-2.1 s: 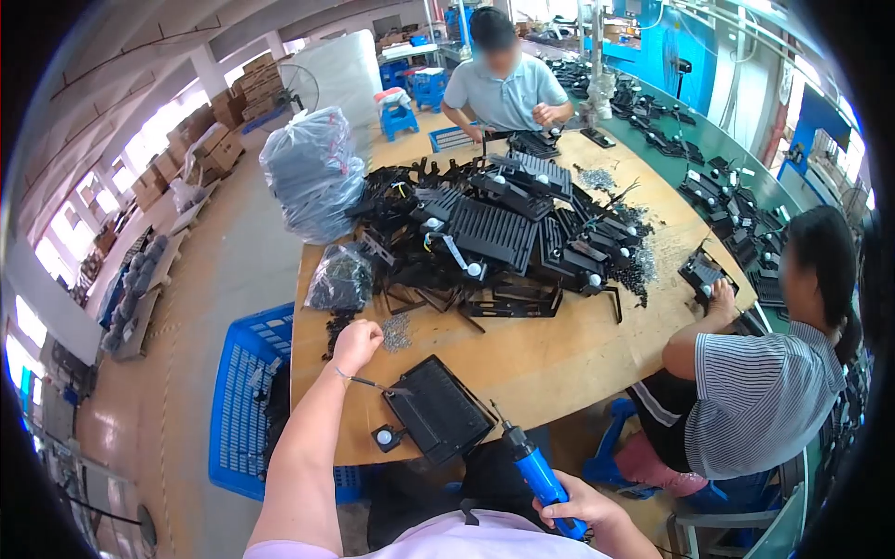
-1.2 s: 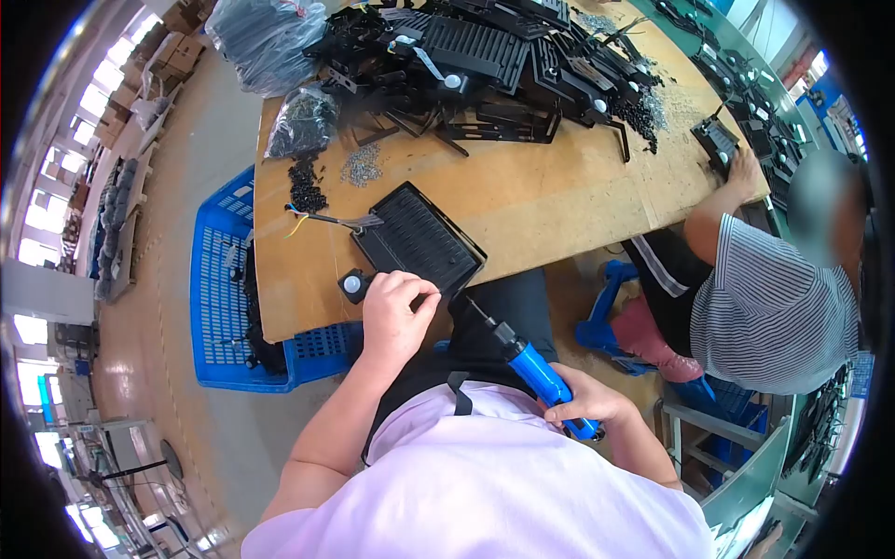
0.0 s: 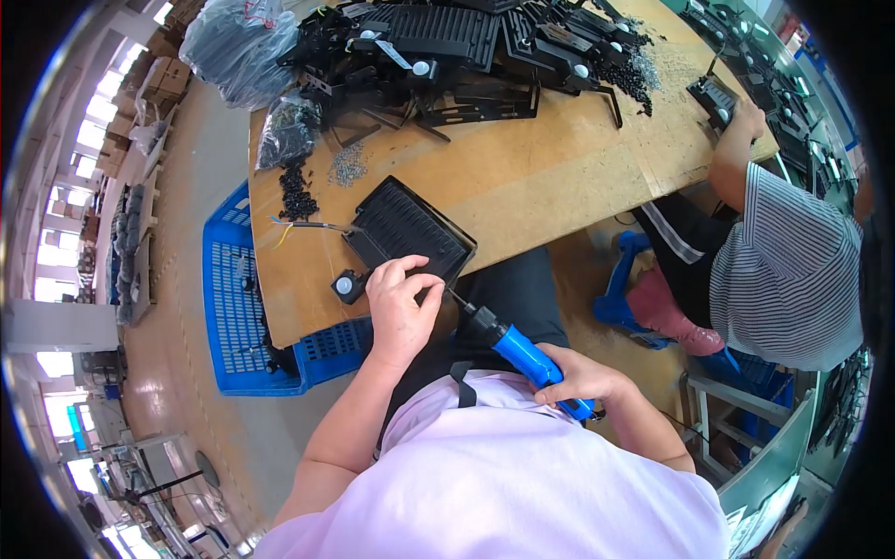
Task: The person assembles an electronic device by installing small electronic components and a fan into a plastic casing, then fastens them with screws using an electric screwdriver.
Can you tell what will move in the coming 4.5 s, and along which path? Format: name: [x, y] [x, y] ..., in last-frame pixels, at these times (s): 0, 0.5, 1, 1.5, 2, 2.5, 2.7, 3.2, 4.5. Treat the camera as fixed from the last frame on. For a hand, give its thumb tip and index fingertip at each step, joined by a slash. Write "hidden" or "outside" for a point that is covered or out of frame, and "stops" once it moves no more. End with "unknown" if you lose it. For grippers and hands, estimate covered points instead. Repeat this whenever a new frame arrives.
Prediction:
blue electric screwdriver: [531, 361] [530, 358] [528, 353] [527, 348] [522, 351] [518, 355] [516, 356] [515, 356] [512, 349]
left hand: [437, 289]/[434, 287] [437, 288]/[438, 282] [426, 277]/[436, 263] [432, 238]/[452, 219] [431, 232]/[448, 223] [430, 232]/[450, 222] [429, 233]/[449, 223] [428, 232]/[449, 222] [427, 230]/[449, 213]
right hand: [530, 404]/[524, 365] [532, 403]/[525, 366] [535, 400]/[525, 364] [533, 393]/[522, 358] [527, 398]/[516, 355] [518, 400]/[511, 359] [518, 400]/[509, 364] [515, 399]/[507, 367] [515, 388]/[505, 361]

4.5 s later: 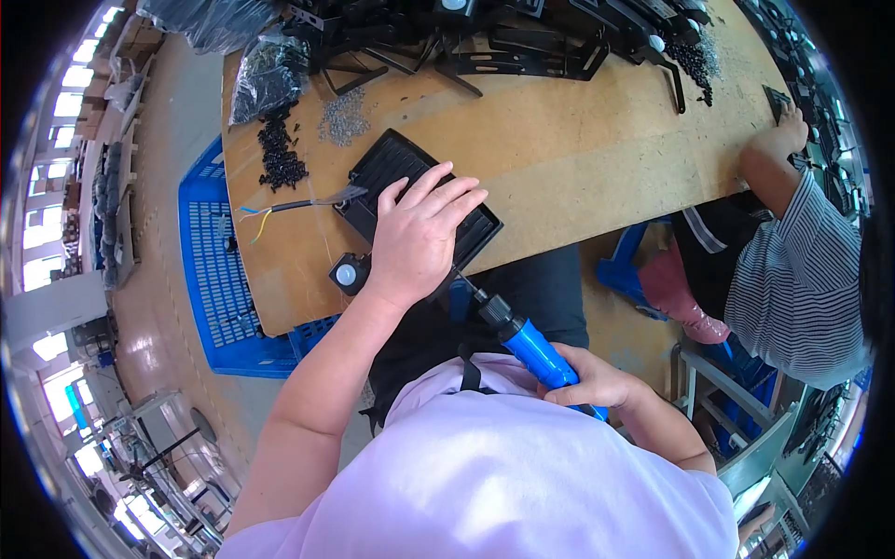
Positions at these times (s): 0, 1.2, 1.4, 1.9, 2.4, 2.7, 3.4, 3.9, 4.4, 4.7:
blue electric screwdriver: [538, 355] [577, 354] [590, 363] [610, 336] [551, 183] [555, 172] [553, 179] [569, 175] [581, 168] [580, 165]
black ribbed casing with sensor and cable: [418, 207] [422, 215] [421, 213] [380, 232] [237, 284] [235, 298] hidden hidden hidden hidden
left hand: [451, 216]/[480, 196] [459, 236]/[471, 187] [459, 229]/[469, 188] [430, 214]/[418, 172] [188, 299]/[198, 280] [217, 335]/[222, 323] [296, 305]/[300, 299] [165, 202]/[168, 185] outside outside
right hand: [542, 404]/[528, 364] [577, 414]/[569, 366] [587, 414]/[580, 371] [599, 379]/[595, 337] [546, 193]/[540, 173] [556, 174]/[543, 164] [549, 188]/[543, 171] [561, 195]/[558, 181] [576, 191]/[564, 186] [579, 187]/[562, 180]

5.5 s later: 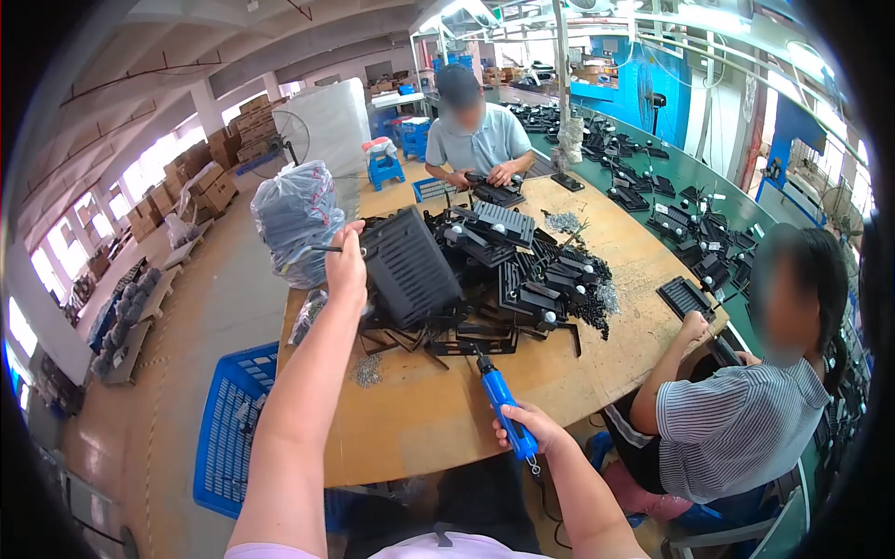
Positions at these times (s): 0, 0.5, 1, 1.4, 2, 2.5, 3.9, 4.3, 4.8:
black ribbed casing with sensor and cable: [410, 268] [394, 435] [405, 430] [411, 417] stops
black metal U-shaped bracket: hidden hidden hidden hidden hidden [358, 267] [378, 429] stops
left hand: [349, 228]/[361, 223] [456, 408]/[463, 405] [455, 459]/[440, 419] [428, 454]/[430, 425] [369, 331]/[363, 324] [358, 261]/[354, 274] [410, 472]/[403, 465] [413, 468]/[410, 456] [420, 470]/[411, 447]

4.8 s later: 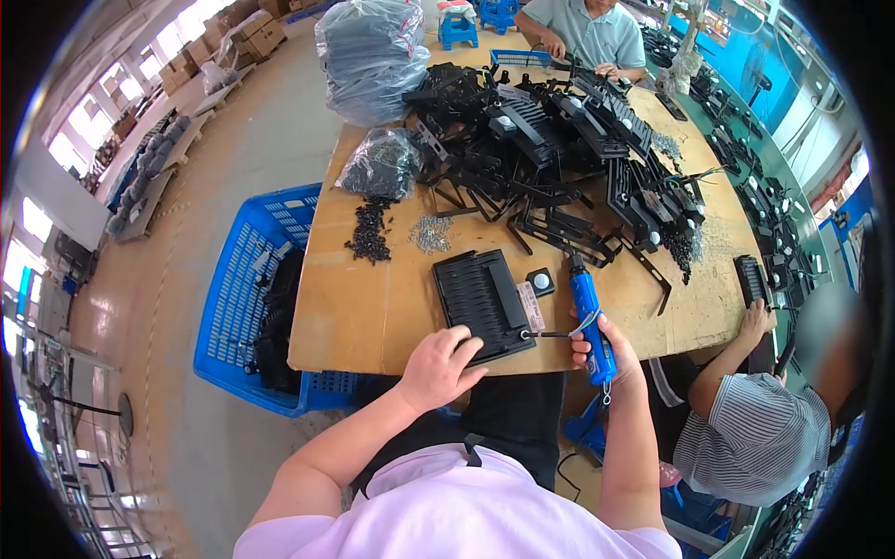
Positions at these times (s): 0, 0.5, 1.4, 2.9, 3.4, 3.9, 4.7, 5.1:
blue electric screwdriver: [589, 319] [591, 319] [592, 319] [527, 450] [529, 455] [530, 461] [535, 445] [547, 435]
small black screw: hidden hidden hidden [473, 362] [478, 362] [478, 368] [493, 350] [514, 341]
left hand: [479, 373]/[478, 345] [524, 352]/[521, 339] [388, 226]/[386, 230] [462, 357]/[473, 345] [466, 357]/[476, 344] [469, 360]/[481, 345] [483, 342]/[498, 345] [479, 385]/[481, 337]
right hand: [603, 314]/[576, 312] [605, 316]/[577, 313] [604, 316]/[575, 313] [521, 505]/[520, 456] [522, 503]/[520, 459] [538, 503]/[511, 464] [532, 486]/[520, 451] [545, 478]/[534, 442]

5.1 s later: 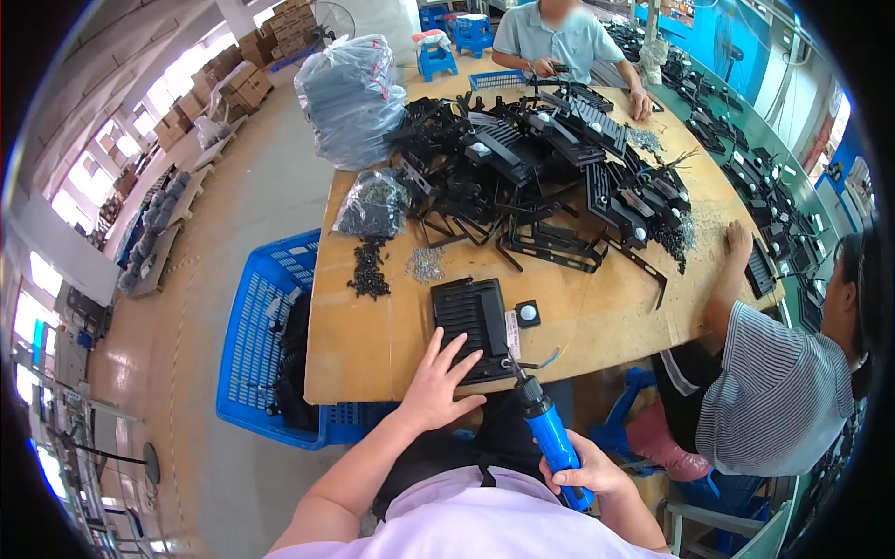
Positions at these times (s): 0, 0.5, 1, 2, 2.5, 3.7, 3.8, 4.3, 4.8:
blue electric screwdriver: [552, 440] [549, 441] [547, 444] [562, 456] [555, 451] stops
black ribbed casing with sensor and cable: [471, 328] [494, 321] stops
black metal U-shaped bracket: [435, 328] [435, 328] [435, 328] [435, 328] [435, 328] [435, 328] [435, 328] [459, 324] [460, 324]
small black screw: [509, 354] [505, 354] [512, 361] [525, 373] [519, 371] [519, 364] [519, 364] stops
left hand: [483, 400]/[479, 355] [449, 266]/[447, 261] [448, 259]/[445, 261] [466, 351]/[468, 349] [506, 370]/[509, 366] [511, 360]/[513, 355] [511, 361]/[513, 355] [512, 376]/[519, 365] [518, 371]/[521, 365]

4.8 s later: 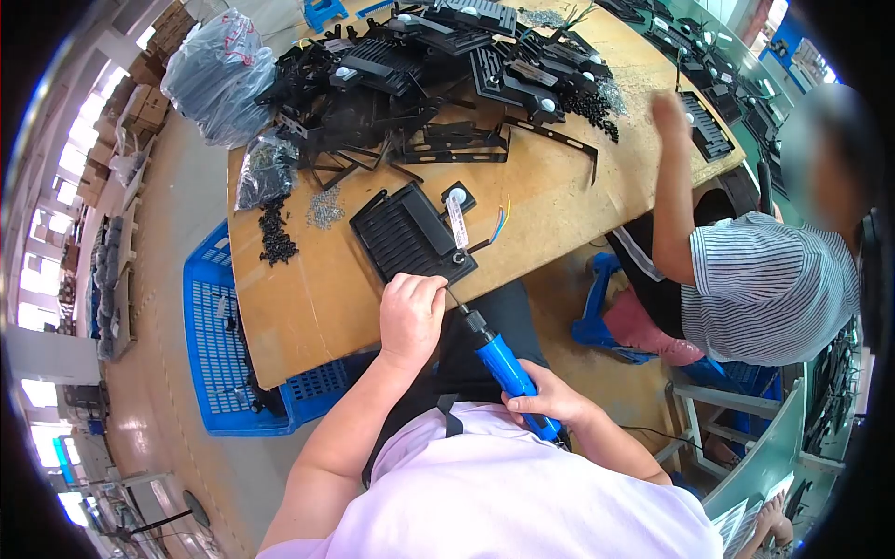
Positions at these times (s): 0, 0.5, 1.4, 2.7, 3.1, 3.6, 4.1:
blue electric screwdriver: [509, 373] [508, 369] [506, 369] [510, 361] [563, 371] [551, 335] [518, 271]
black ribbed casing with sensor and cable: [413, 240] [413, 240] [413, 243] [409, 245] [405, 252] [356, 288] [390, 286]
black metal U-shaped bracket: [371, 259] [372, 260] [366, 254] [360, 251] [359, 277] [340, 250] [408, 253]
left hand: [439, 292]/[440, 285] [428, 299]/[427, 291] [431, 236]/[436, 214] [432, 238]/[438, 218] [471, 283]/[460, 272] [294, 320]/[303, 311] [316, 261]/[334, 269]
right hand: [506, 408]/[500, 378] [506, 405]/[500, 376] [503, 402]/[497, 377] [516, 394]/[500, 375] [562, 414]/[553, 367] [547, 366]/[542, 328] [506, 300]/[513, 274]

